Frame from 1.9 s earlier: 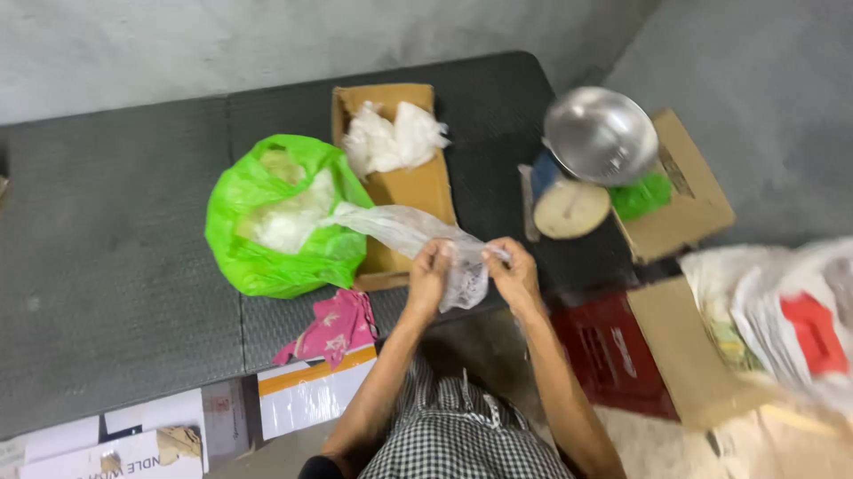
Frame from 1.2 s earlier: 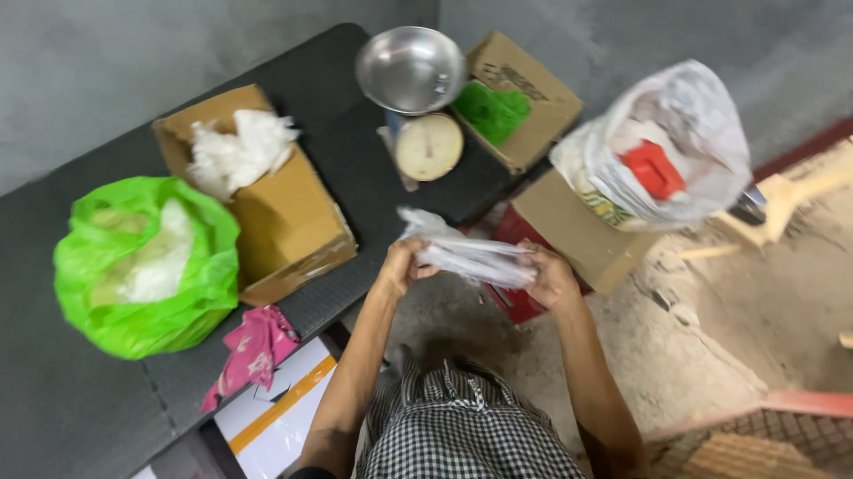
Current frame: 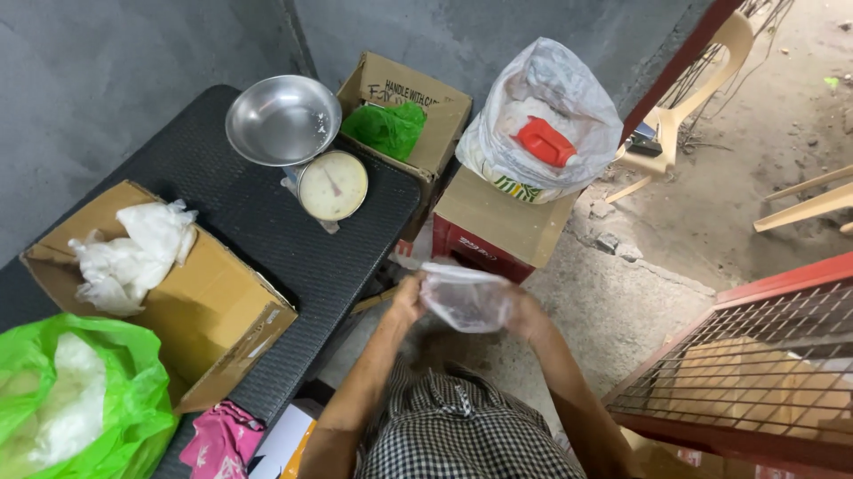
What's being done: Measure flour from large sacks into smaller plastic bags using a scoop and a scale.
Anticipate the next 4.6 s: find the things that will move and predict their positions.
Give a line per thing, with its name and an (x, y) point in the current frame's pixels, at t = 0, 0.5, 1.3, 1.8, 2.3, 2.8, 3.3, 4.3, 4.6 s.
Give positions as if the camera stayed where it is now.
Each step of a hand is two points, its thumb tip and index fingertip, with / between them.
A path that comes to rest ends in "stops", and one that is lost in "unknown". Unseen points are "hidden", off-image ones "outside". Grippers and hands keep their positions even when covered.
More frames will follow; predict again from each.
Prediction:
clear plastic bag: (465, 297) (457, 297) (443, 296) (444, 304) (454, 301) (448, 259) (453, 273) (386, 101) (408, 108)
red plastic scoop: (545, 141) (545, 141) (545, 141) (545, 141) (545, 141) (545, 141) (545, 141) (529, 167) (519, 171)
left hand: (428, 271)/(438, 270) (407, 270)/(418, 269) (399, 271)/(399, 269) (418, 293)/(415, 282) (417, 294)/(423, 291) (406, 240)/(402, 222) (404, 267)/(410, 262) (383, 116)/(385, 102) (438, 119)/(428, 98)
right hand: (489, 290)/(483, 285) (489, 293)/(482, 290) (482, 297)/(482, 295) (476, 301)/(464, 289) (496, 284)/(491, 267) (475, 273)/(475, 264) (496, 251)/(487, 249) (529, 157)/(535, 140) (490, 157)/(518, 145)

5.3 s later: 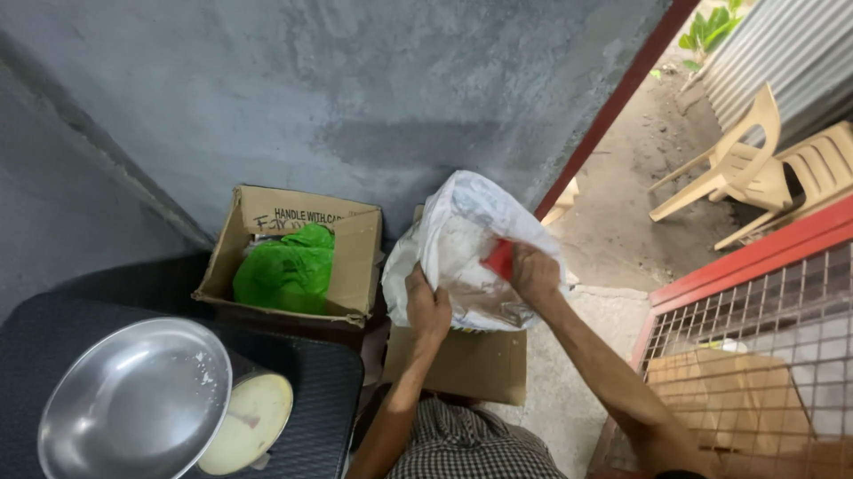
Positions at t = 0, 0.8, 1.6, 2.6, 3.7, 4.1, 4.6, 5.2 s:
clear plastic bag: (404, 282) (403, 283) (397, 281) (396, 293) (111, 464) (92, 446) (104, 433) (91, 437)
red plastic scoop: (501, 259) (480, 255) (475, 268) (506, 356) outside outside outside outside
left hand: (439, 288)/(418, 260) (437, 297)/(415, 270) (430, 293)/(389, 272) (389, 285)/(383, 274) outside/(68, 475) (30, 475)/(41, 451) (28, 470)/(35, 449) (15, 470)/(25, 445)
right hand: (517, 253)/(520, 253) (490, 257)/(496, 245) (492, 265)/(501, 261) (519, 331)/(527, 326) (208, 409)/(213, 385) (140, 403)/(125, 386) (127, 381)/(105, 387) (146, 365)/(130, 373)

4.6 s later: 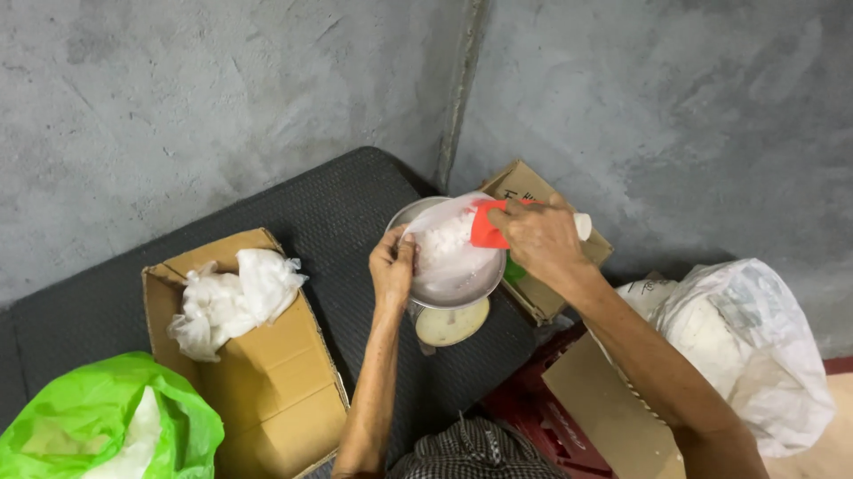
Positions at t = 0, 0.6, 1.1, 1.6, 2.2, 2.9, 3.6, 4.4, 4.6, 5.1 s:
clear plastic bag: (449, 247) (449, 244) (452, 240) (433, 266) stops
red plastic scoop: (490, 224) (496, 231) (500, 230) (708, 315) (735, 401) (699, 378) (685, 351) (699, 388) (685, 374) (673, 362)
left hand: (410, 234)/(414, 226) (413, 229)/(418, 219) (422, 229)/(418, 216) (533, 261)/(525, 235) (678, 390)/(646, 333) (661, 363)/(636, 323) (673, 366)/(664, 332) (687, 375)/(687, 345) (686, 370)/(682, 340) (677, 369)/(675, 335)
right hand: (512, 228)/(501, 222) (524, 227)/(514, 224) (530, 245)/(521, 226) (747, 352)/(760, 349) (761, 404)/(764, 415) (703, 393)/(714, 385) (686, 352)/(696, 345) (702, 399)/(713, 390) (692, 382)/(702, 370) (678, 361)/(688, 346)

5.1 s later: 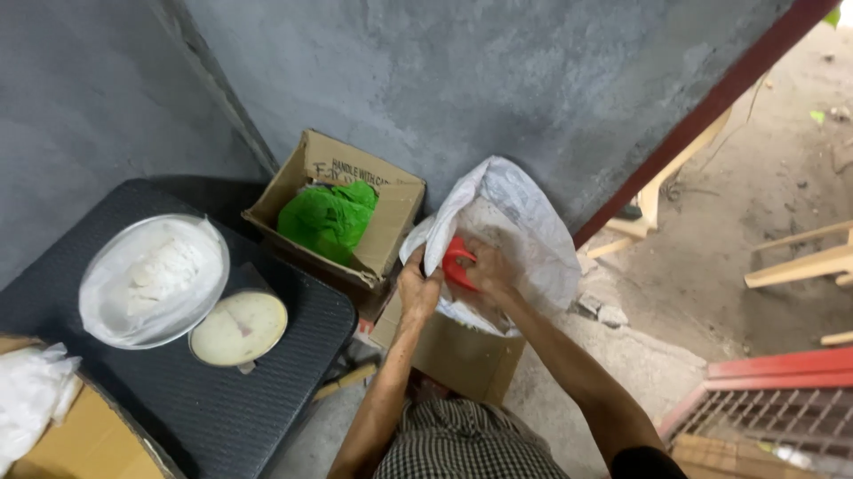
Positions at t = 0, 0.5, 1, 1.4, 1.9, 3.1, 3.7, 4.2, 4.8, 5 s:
clear plastic bag: (155, 279) (155, 279) (155, 279) (155, 279) (155, 279) (155, 279) (158, 259) (172, 266) (177, 269) (181, 268)
red plastic scoop: (458, 262) (494, 265) (481, 259) (515, 271) (516, 273) (325, 261) (148, 278) (114, 268) (107, 269) (89, 271)
left hand: (437, 268)/(429, 240) (431, 262)/(418, 237) (443, 251)/(429, 238) (461, 256)/(455, 238) (426, 256)/(412, 246) (222, 297)/(198, 272) (106, 280)/(99, 274) (98, 274)/(103, 269) (82, 273)/(86, 263) (90, 271)/(93, 263)
right hand: (460, 259)/(465, 243) (510, 272)/(520, 268) (494, 265)/(504, 261) (530, 278)/(540, 276) (533, 280)/(543, 277) (375, 259)/(383, 243) (191, 271)/(201, 248) (161, 262)/(155, 240) (160, 263)/(161, 250) (153, 266)/(148, 253)

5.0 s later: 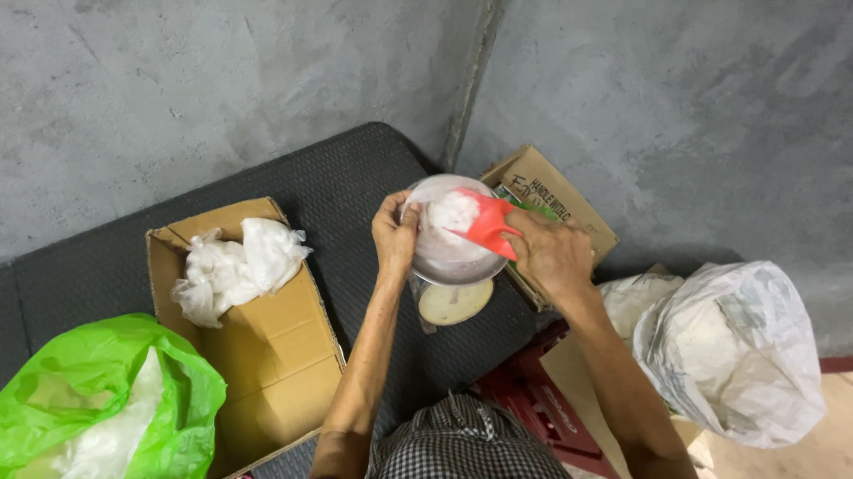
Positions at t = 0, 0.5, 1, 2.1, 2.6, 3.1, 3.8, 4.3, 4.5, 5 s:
clear plastic bag: (450, 226) (450, 225) (453, 221) (456, 240) (456, 240) (456, 240) (456, 240) (456, 240) (456, 240) (466, 241)
red plastic scoop: (485, 222) (480, 224) (486, 219) (742, 317) (754, 363) (736, 362) stops
left hand: (416, 203)/(416, 195) (415, 203)/(417, 194) (417, 204)/(419, 197) (480, 240)/(476, 222) (724, 342)/(711, 343) (752, 335)/(729, 314) (780, 378)/(783, 352) (594, 324)/(600, 304) (470, 298)/(454, 277) (438, 263)/(412, 249)
right hand: (506, 235)/(510, 223) (498, 235)/(505, 225) (509, 233)/(513, 212) (778, 342)/(796, 340) (772, 377)/(788, 367) outside (832, 337)/(798, 319) (656, 316)/(651, 302) (585, 283)/(577, 268) (503, 226)/(512, 199)

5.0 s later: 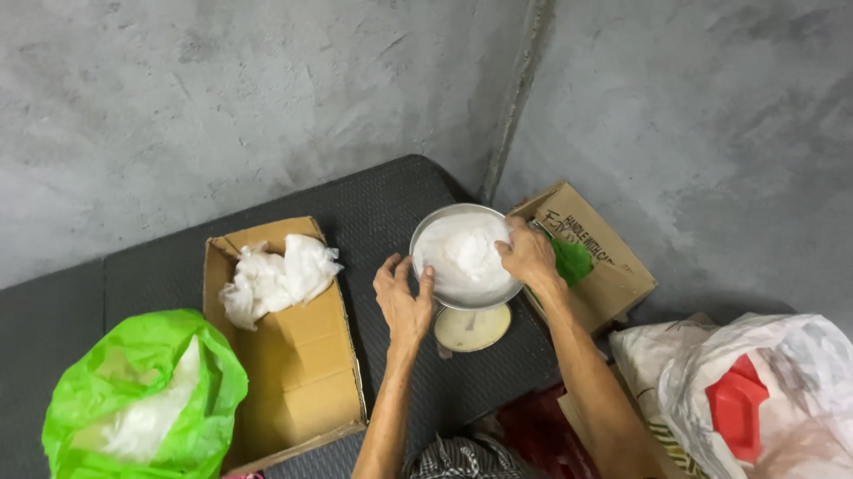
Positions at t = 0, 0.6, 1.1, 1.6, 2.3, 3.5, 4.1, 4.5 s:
clear plastic bag: (464, 254) (463, 231) (467, 211) (475, 209) (490, 192) (489, 238) (486, 230) (486, 240)
left hand: (429, 269)/(410, 256) (415, 223)/(412, 222) (433, 163)/(428, 162) (406, 131)/(395, 119) (481, 89)/(464, 64) (454, 270)/(436, 244) (496, 281)/(478, 243) (478, 255)/(486, 251)
right hand: (499, 242)/(512, 218) (508, 199)/(503, 202) (501, 140)/(504, 133) (551, 113)/(557, 107) (459, 285)/(462, 222) (483, 212)/(479, 212) (458, 228)/(454, 222) (465, 211)/(452, 213)

